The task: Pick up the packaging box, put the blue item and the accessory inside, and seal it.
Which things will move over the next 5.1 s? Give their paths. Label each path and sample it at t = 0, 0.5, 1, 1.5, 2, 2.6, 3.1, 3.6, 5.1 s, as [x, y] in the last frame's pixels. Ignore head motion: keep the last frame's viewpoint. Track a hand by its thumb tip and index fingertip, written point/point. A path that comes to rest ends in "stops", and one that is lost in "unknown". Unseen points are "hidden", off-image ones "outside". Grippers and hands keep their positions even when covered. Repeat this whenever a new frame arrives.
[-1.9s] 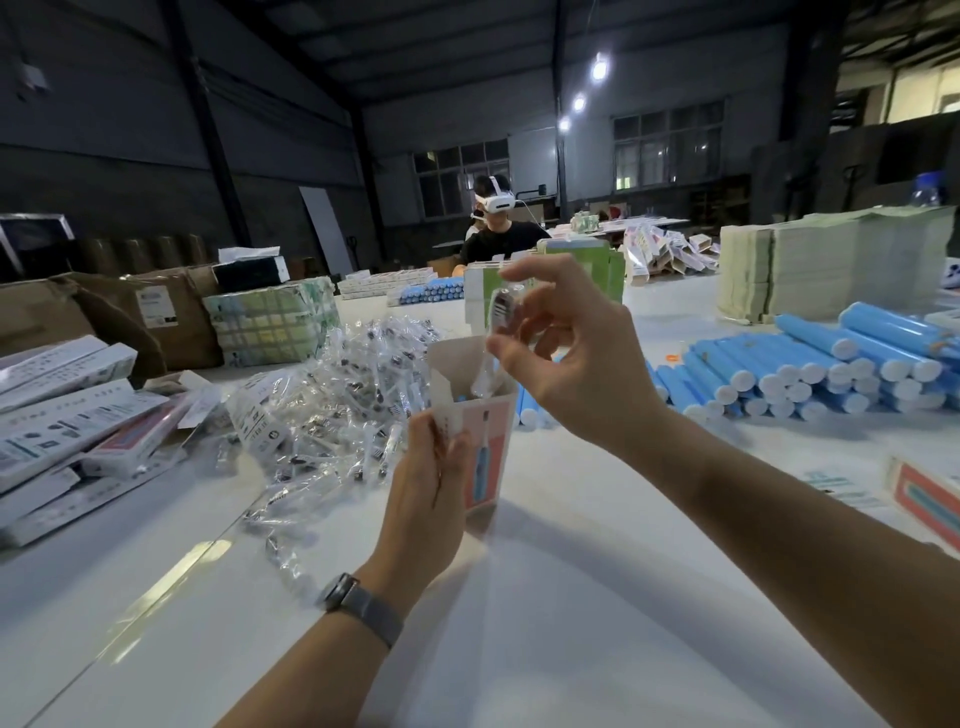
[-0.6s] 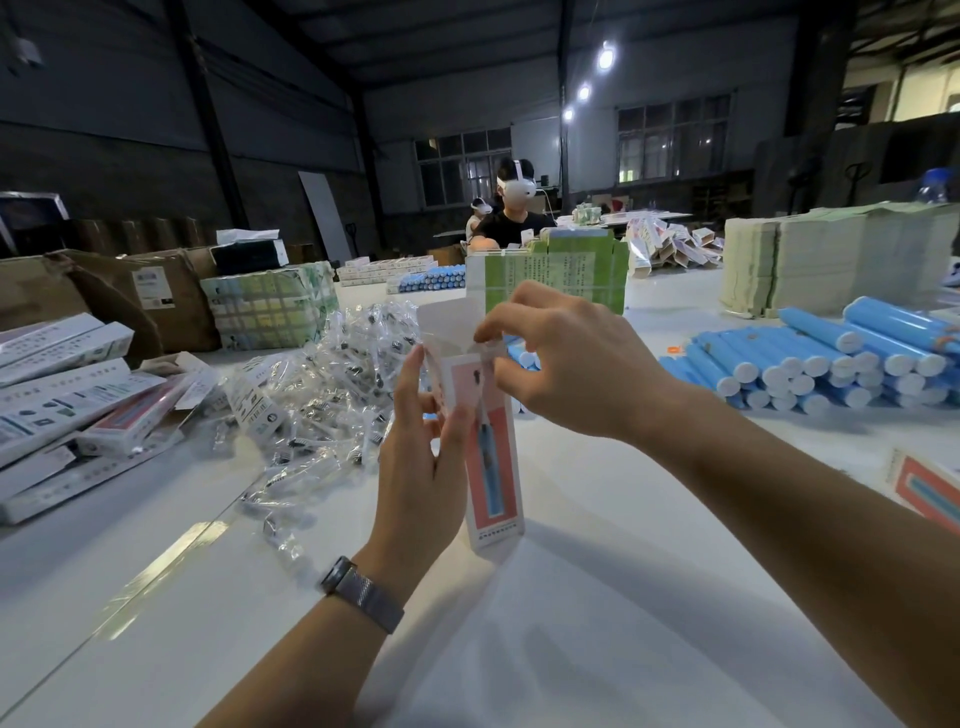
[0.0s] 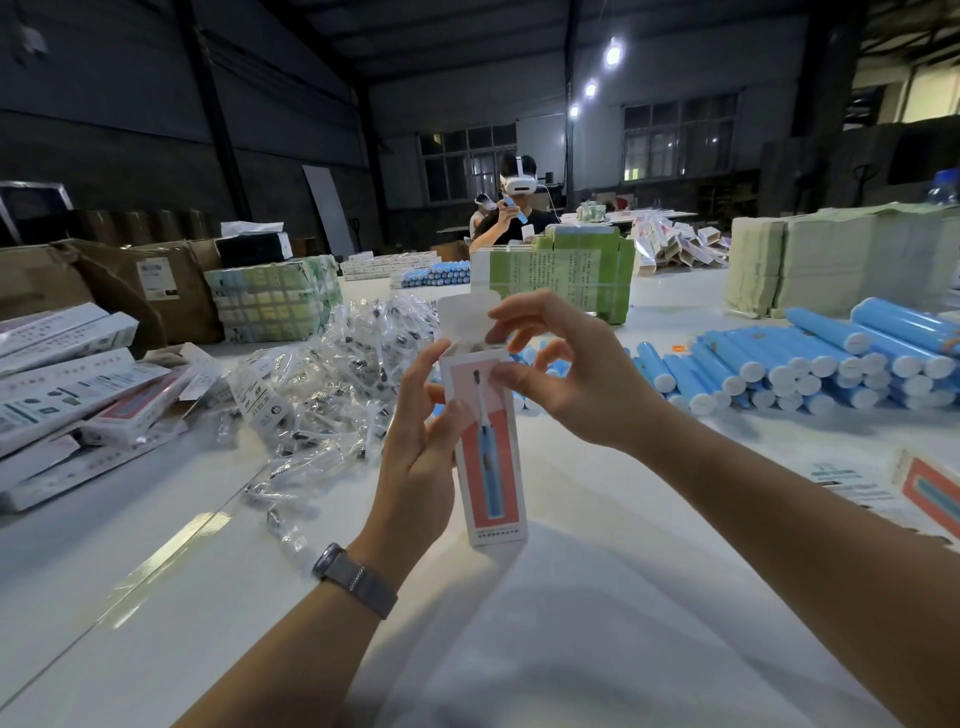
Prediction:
white and pink toothbrush box: [487, 444] [490, 449] [484, 450] [486, 451] [490, 451] [491, 450] [491, 448] [494, 452] [906, 394]
left hand: [457, 401]/[456, 343] [449, 382]/[459, 353] [452, 378]/[449, 336] [452, 386]/[463, 348] [454, 385]/[464, 352] [455, 387]/[462, 328] [454, 389]/[466, 337] [462, 391]/[472, 351] [487, 429]/[479, 364]
right hand: [490, 366]/[491, 314] [493, 374]/[509, 323] [486, 367]/[486, 317] [478, 361]/[475, 333] [477, 358]/[477, 352] [480, 341]/[482, 345] [483, 344]/[488, 349] [489, 346]/[495, 352] [768, 307]/[782, 307]

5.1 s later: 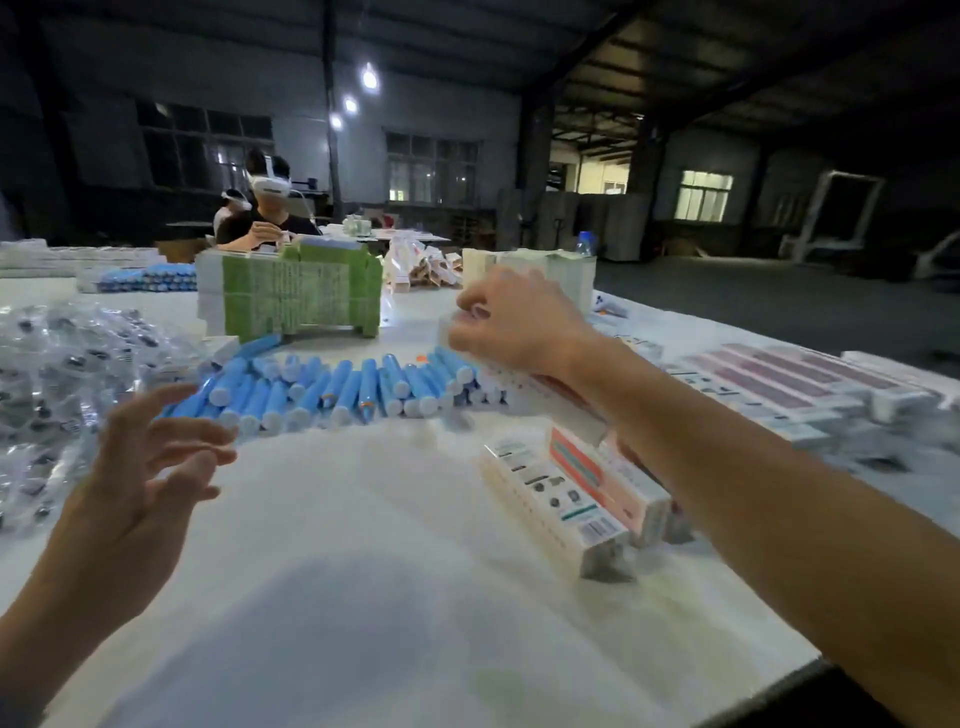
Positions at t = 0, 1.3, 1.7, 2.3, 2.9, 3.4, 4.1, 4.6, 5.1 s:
white and pink toothbrush box: outside outside outside outside [136, 450] [180, 478] [168, 466] stops
blue electric toothbrush handle: hidden hidden hidden hidden hidden [349, 389] [367, 432] [269, 282] [181, 274]
left hand: [189, 455]/[176, 383] outside outside outside [163, 471]/[169, 404] [202, 459]/[203, 437] [177, 454]/[171, 427] [176, 441]/[162, 405] [177, 444]/[171, 410]
right hand: [450, 323]/[463, 323] [74, 435]/[50, 434] [50, 480]/[12, 479] [107, 409]/[74, 404] [197, 389]/[178, 372] [321, 408]/[332, 418] [369, 431]/[374, 413] [247, 293]/[262, 242] [156, 322]/[175, 195]

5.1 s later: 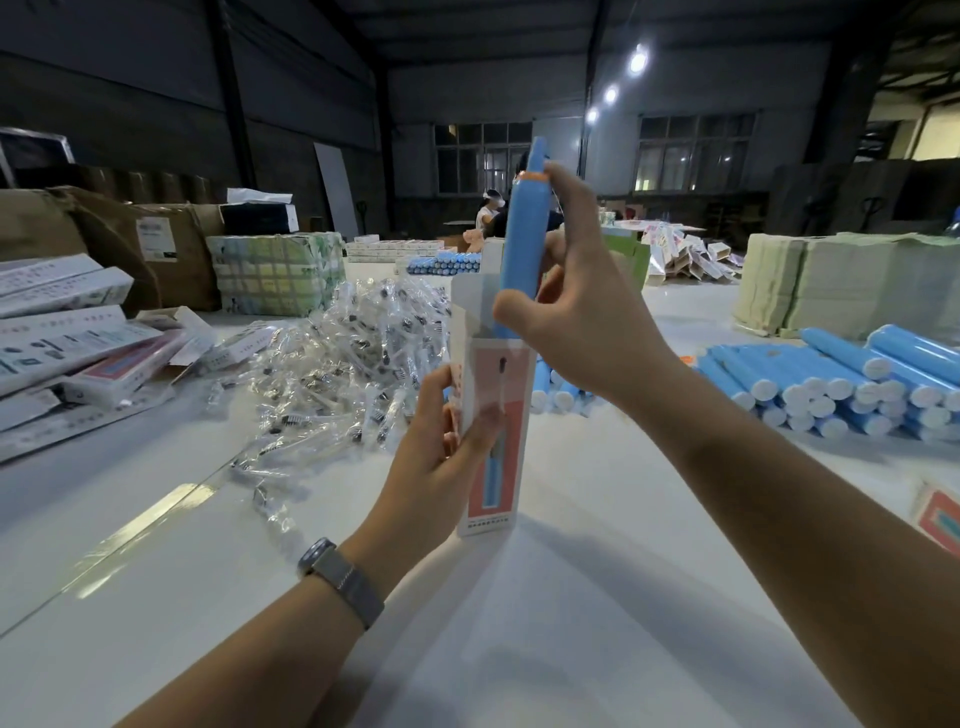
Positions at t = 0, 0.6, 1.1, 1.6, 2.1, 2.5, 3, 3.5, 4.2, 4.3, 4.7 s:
white and pink toothbrush box: [489, 428] [409, 407] [362, 385] [380, 389] [472, 409] [489, 414] [494, 412] [501, 410] [499, 433] [498, 437] [488, 441]
blue electric toothbrush handle: [522, 248] [422, 302] [366, 303] hidden hidden hidden hidden hidden hidden hidden hidden
brush head in clear wrapper: hidden hidden hidden [452, 337] [538, 260] [536, 275] [514, 300] [541, 296] hidden hidden hidden
left hand: [493, 409]/[494, 377] [418, 380]/[396, 372] [369, 366]/[342, 360] [393, 373]/[366, 361] [470, 403]/[463, 379] [485, 407]/[478, 378] [494, 415]/[475, 388] [495, 420]/[480, 388] [491, 410]/[487, 376] [485, 401]/[488, 375] [471, 391]/[455, 327]
right hand: [501, 293]/[531, 169] [480, 336]/[473, 307] [403, 451]/[392, 436] [444, 354]/[441, 323] [546, 243]/[534, 261] [530, 266]/[509, 265] [490, 287]/[519, 262] [526, 287]/[533, 265] [498, 336]/[482, 323] [502, 330]/[487, 280] [504, 334]/[503, 266]

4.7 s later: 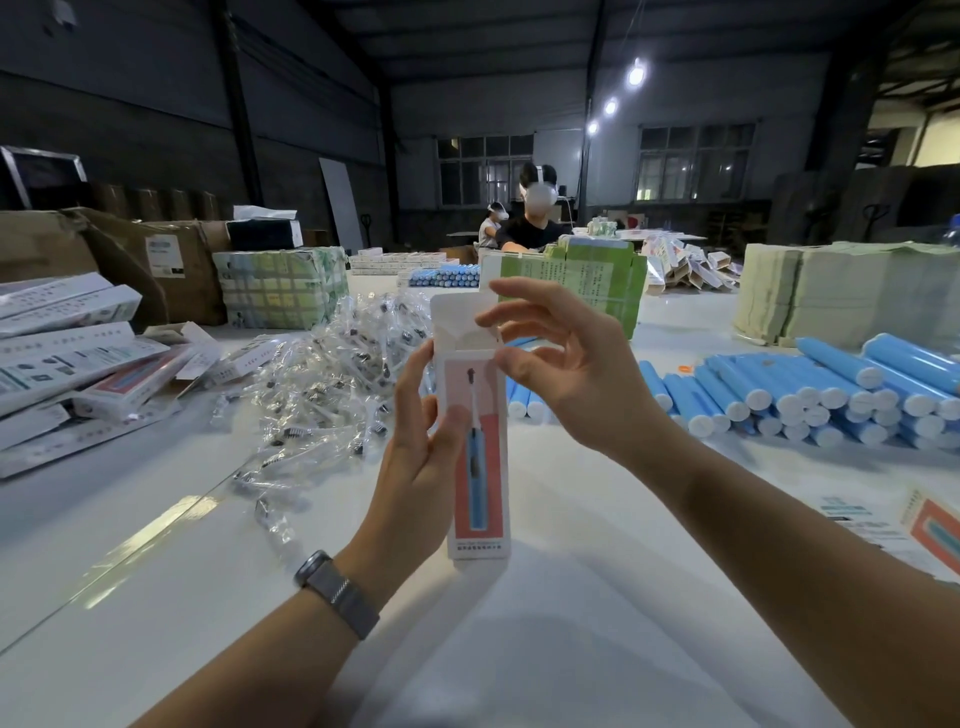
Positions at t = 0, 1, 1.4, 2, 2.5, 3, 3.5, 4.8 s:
white and pink toothbrush box: [475, 453] [475, 464] [463, 468] [425, 446] [433, 448] [431, 451] [408, 449] [397, 463]
left hand: [464, 405]/[447, 343] [455, 392]/[460, 350] [454, 393]/[463, 349] [415, 376]/[409, 358] [427, 381]/[430, 341] [435, 384]/[442, 346] [439, 380]/[445, 329] [426, 381]/[433, 342]
right hand: [495, 350]/[492, 284] [491, 363]/[499, 336] [482, 359]/[496, 308] [430, 345]/[438, 320] [450, 352]/[430, 331] [444, 354]/[443, 322] [448, 343]/[448, 328] [443, 351]/[435, 343]

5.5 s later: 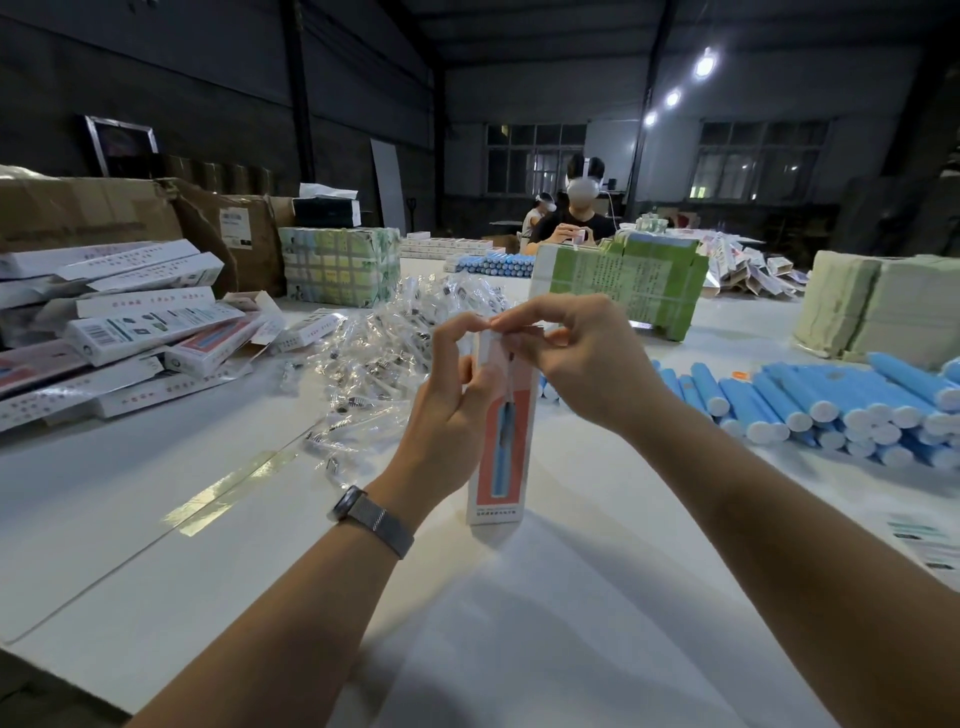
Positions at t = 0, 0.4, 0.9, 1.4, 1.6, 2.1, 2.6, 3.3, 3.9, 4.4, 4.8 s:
white and pink toothbrush box: [502, 426] [548, 421] outside outside outside hidden hidden hidden hidden hidden hidden
white and pink toothbrush box: [78, 393] [78, 393] [78, 393] [78, 393] [78, 393] [78, 393] [49, 393] [350, 346] [559, 424] stops
left hand: [498, 359]/[497, 329] [530, 414]/[529, 311] unknown
right hand: [512, 335]/[492, 326] [515, 362]/[561, 307] outside outside [709, 355]/[697, 373] [311, 341]/[299, 335] [275, 342]/[262, 331] [386, 323]/[381, 311] [560, 333]/[548, 307] [528, 361]/[563, 318] [591, 358]/[583, 351]

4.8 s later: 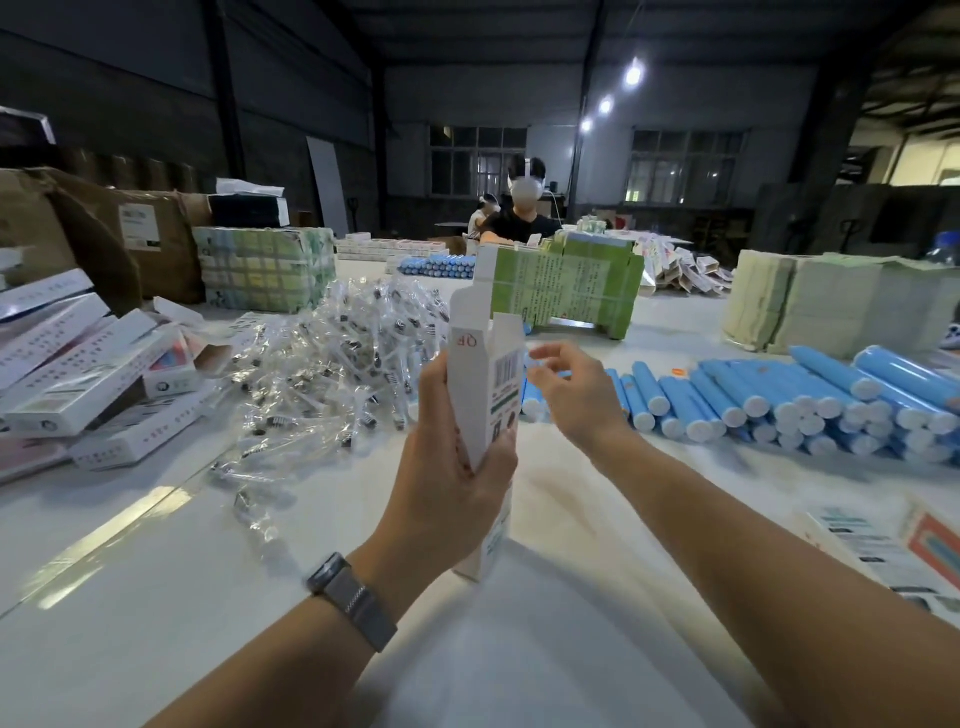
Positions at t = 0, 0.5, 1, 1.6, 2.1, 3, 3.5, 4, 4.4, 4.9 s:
white and pink toothbrush box: [486, 443] [465, 428] [443, 436] [434, 437] [277, 364] [466, 421] [475, 429] [458, 475] [440, 489] [432, 497]
blue electric toothbrush handle: [617, 393] [589, 384] [551, 197] hidden hidden hidden hidden hidden hidden hidden
brush head in clear wrapper: hidden hidden hidden hidden hidden [534, 273] [482, 271] hidden hidden hidden
left hand: [505, 430]/[470, 359] [480, 442]/[476, 363] [443, 369]/[462, 363] [444, 374]/[458, 365] [346, 331]/[308, 303] [472, 402]/[455, 351] [480, 413]/[436, 356] [437, 390]/[424, 335] [417, 373]/[431, 332] [415, 375]/[440, 338]
right hand: [531, 363]/[523, 357] [588, 417]/[598, 404] [518, 242]/[549, 195] [460, 300]/[473, 229] [372, 416]/[355, 405] [535, 253]/[564, 201] [465, 264]/[507, 225] [472, 349]/[475, 315] [459, 371]/[464, 344] [467, 379]/[483, 360]

